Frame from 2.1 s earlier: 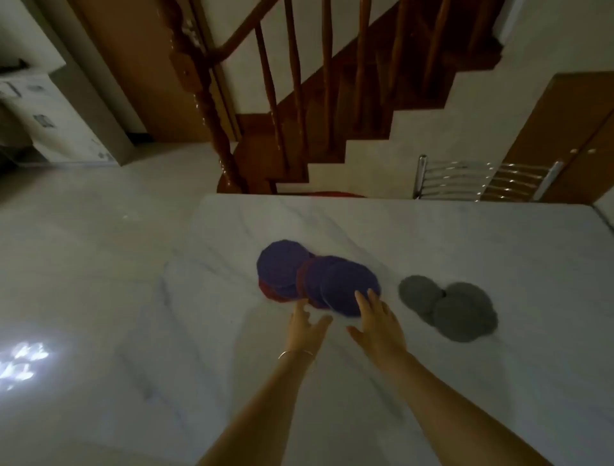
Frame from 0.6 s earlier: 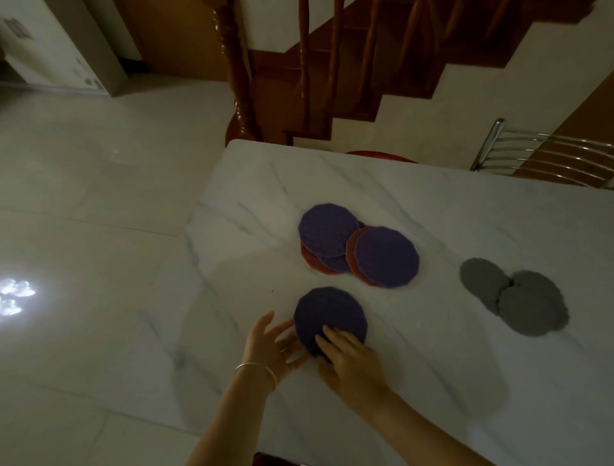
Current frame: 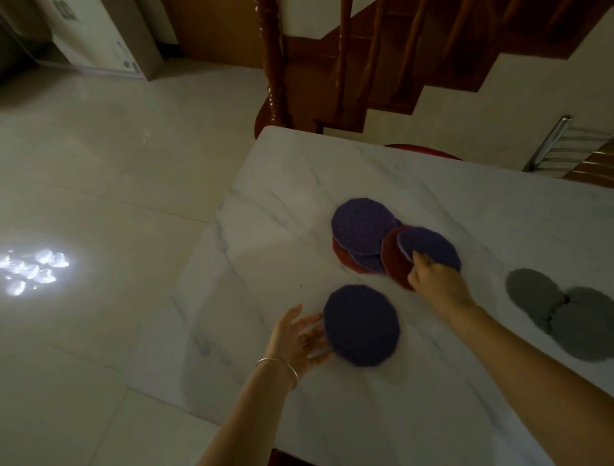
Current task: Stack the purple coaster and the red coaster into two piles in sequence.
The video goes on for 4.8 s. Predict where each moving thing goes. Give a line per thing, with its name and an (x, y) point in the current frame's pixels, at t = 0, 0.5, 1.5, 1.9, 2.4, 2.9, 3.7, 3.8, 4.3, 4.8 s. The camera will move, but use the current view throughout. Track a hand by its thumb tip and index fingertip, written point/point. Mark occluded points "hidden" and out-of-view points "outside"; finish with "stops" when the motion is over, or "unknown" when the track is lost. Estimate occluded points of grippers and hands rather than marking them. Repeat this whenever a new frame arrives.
purple coaster: (362, 325) (333, 313) hidden hidden hidden hidden hidden hidden hidden hidden
purple coaster: (430, 250) (371, 326) (366, 326) (337, 337) hidden hidden hidden hidden hidden hidden
red coaster: (393, 256) (393, 256) (419, 251) (369, 319) (362, 328) (313, 313) hidden hidden hidden hidden
purple coaster: (363, 226) (363, 226) (363, 226) (363, 226) (363, 226) (362, 224) (303, 306) stops
purple coaster: (369, 261) (369, 261) (369, 261) (369, 261) (369, 261) (369, 261) (369, 261) (369, 261) (378, 239) (323, 231)
left hand: (306, 307)/(329, 319) (315, 307)/(334, 320) (313, 312)/(333, 323) (316, 312)/(333, 320) (334, 345)/(333, 322) (285, 332)/(284, 310) (252, 304)/(273, 312) (268, 311)/(277, 312) (276, 324)/(275, 310) (256, 301)/(273, 308)
right hand: (417, 271)/(422, 253) (358, 369)/(358, 347) (414, 284)/(414, 261) (351, 366)/(350, 341) (366, 287)/(368, 262) (357, 247)/(360, 226) (308, 348)/(299, 334) (309, 354)/(300, 338) (361, 269)/(373, 238) (334, 270)/(337, 246)

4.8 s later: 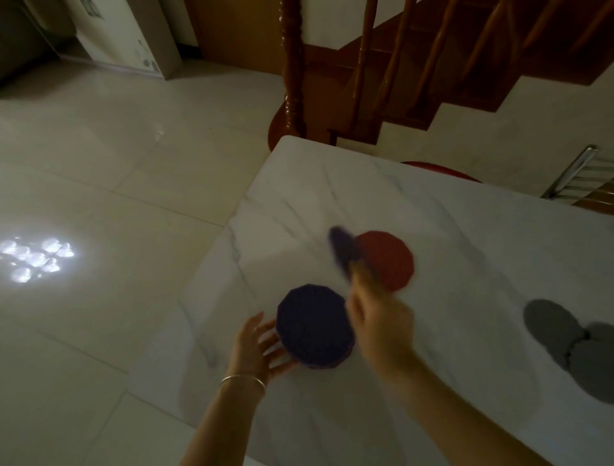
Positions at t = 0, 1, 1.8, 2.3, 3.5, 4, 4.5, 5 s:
purple coaster: (346, 254) (318, 324) hidden hidden hidden outside outside outside
red coaster: (386, 259) (379, 258) (319, 322) (333, 321) outside outside outside outside
left hand: (269, 315)/(285, 324) (285, 328)/(288, 324) (279, 323)/(288, 326) (305, 332)/(298, 322) outside outside outside outside
right hand: (352, 292)/(357, 267) (370, 289)/(376, 264) (327, 376)/(310, 343) (347, 329)/(360, 308) outside outside outside outside

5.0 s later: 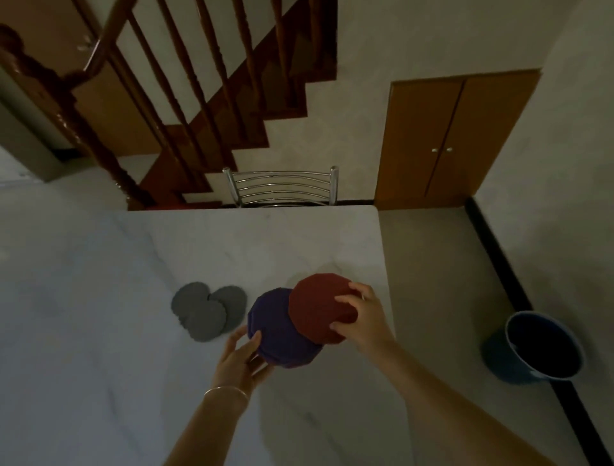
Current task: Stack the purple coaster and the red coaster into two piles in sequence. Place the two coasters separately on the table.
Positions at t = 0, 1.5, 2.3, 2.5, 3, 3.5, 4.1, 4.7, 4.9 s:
purple coaster: hidden hidden (100, 407) (76, 413) (68, 418) outside outside (24, 402) (27, 399)
purple coaster: (279, 329) (206, 345) (197, 390) (216, 408) (203, 411) stops
red coaster: (324, 307) (341, 311) stops
left hand: (264, 335)/(256, 328) (143, 374)/(160, 355) (53, 426)/(81, 402) (26, 436)/(50, 413) (10, 451)/(46, 421) outside outside outside outside
right hand: (330, 326)/(335, 300) (196, 356)/(218, 336) (163, 419)/(185, 393) (186, 443)/(208, 410) (154, 434)/(180, 402) outside/(23, 358) outside (0, 423)/(25, 400) (3, 424)/(27, 397)

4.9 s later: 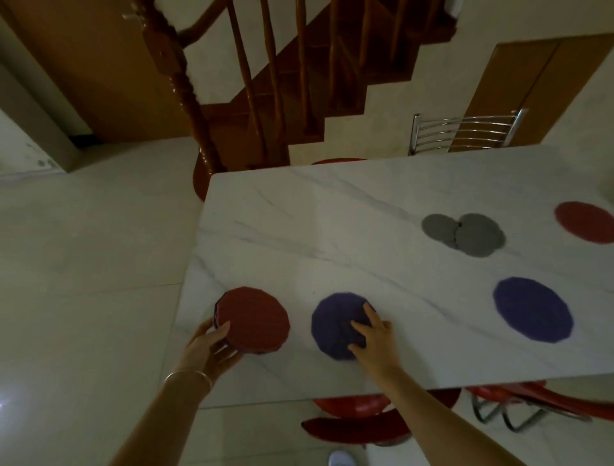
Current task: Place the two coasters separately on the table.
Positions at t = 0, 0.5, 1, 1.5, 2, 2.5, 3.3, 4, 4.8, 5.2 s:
purple coaster: hidden hidden hidden (144, 211) (194, 180) (250, 170) (240, 201) (238, 192) (303, 119) (322, 129)
red coaster: (252, 320) (269, 316) (210, 259) (164, 219) (206, 193) (253, 189) (236, 224) (236, 247) (245, 243) (245, 243)
left hand: (232, 328)/(228, 317) (249, 325)/(243, 314) (183, 268)/(184, 258) (128, 215)/(142, 208) (181, 186)/(189, 180) (234, 175)/(245, 172) (228, 190)/(238, 188) (225, 175)/(234, 172) (295, 105)/(310, 110) (321, 117)/(334, 117)
right hand: (350, 343)/(351, 321) (339, 327)/(342, 307) (221, 255)/(247, 237) (175, 227)/(195, 216) (214, 201)/(226, 184) (255, 198)/(268, 187) (218, 219)/(245, 226) (222, 236)/(245, 245) (287, 117)/(306, 116) (307, 124)/(322, 122)

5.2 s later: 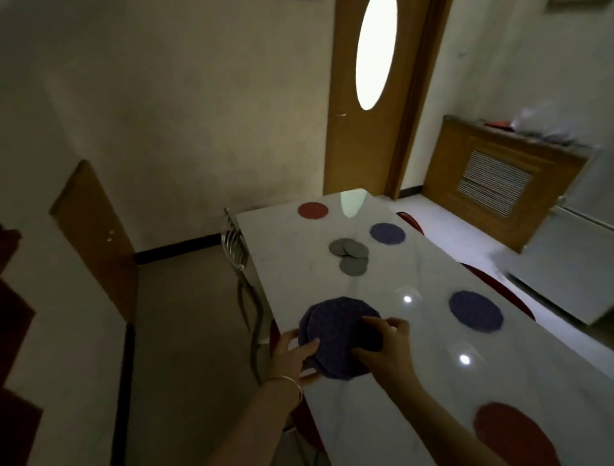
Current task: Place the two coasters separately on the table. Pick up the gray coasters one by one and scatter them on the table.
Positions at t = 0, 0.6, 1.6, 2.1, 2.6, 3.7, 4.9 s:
purple coaster: (305, 331) (320, 276) (328, 296) (323, 283) (305, 244) (293, 260) (292, 262)
purple coaster: (345, 337) (343, 306) (358, 378) (358, 380) (430, 258) stops
left hand: (321, 343)/(308, 332) (324, 286)/(322, 283) (324, 286)/(328, 284) (315, 273)/(318, 270) (295, 240)/(301, 235) (282, 260)/(299, 255) (325, 232)/(327, 226)
right hand: (355, 353)/(364, 321) (346, 302)/(366, 294) (345, 368)/(367, 372) (345, 343)/(365, 351) (304, 251)/(327, 245) (285, 268)/(307, 267) (348, 250)/(353, 250)

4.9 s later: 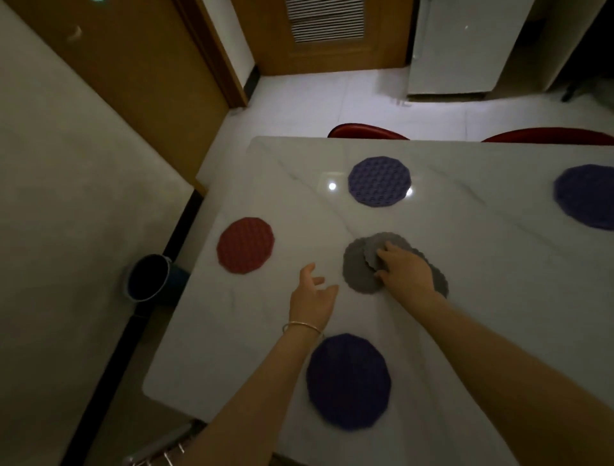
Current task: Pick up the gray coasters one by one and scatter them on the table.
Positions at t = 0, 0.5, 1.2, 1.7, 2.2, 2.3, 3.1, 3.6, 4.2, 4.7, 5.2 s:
gray coaster: (386, 251) (336, 288) (314, 313) hidden hidden hidden hidden hidden hidden hidden hidden
gray coaster: (359, 266) (359, 266) (363, 258) (319, 310) (328, 313) (331, 310) hidden hidden hidden hidden hidden
gray coaster: (436, 282) (436, 282) (436, 282) (436, 282) (423, 279) (425, 272) (332, 307) (334, 309) (325, 306) (319, 305) hidden
gray coaster: hidden hidden hidden (366, 259) (366, 259) (366, 259) (366, 259) (366, 259) (365, 258) (328, 275) (323, 304)
left hand: (336, 284)/(315, 263) (317, 290)/(325, 294) (297, 319)/(295, 313) (308, 321)/(302, 313) (317, 323)/(308, 313) (318, 321)/(310, 313) (324, 318)/(314, 310) (322, 320)/(314, 309) (313, 316)/(306, 307) stops
right hand: (379, 266)/(381, 256) (337, 323)/(329, 304) (368, 290)/(356, 270) (320, 333)/(310, 314) (420, 311)/(419, 280) (421, 306)/(421, 278) (331, 327)/(322, 309) (347, 299)/(353, 283) (363, 277)/(362, 250) (341, 296)/(333, 280) (353, 305)/(347, 281)

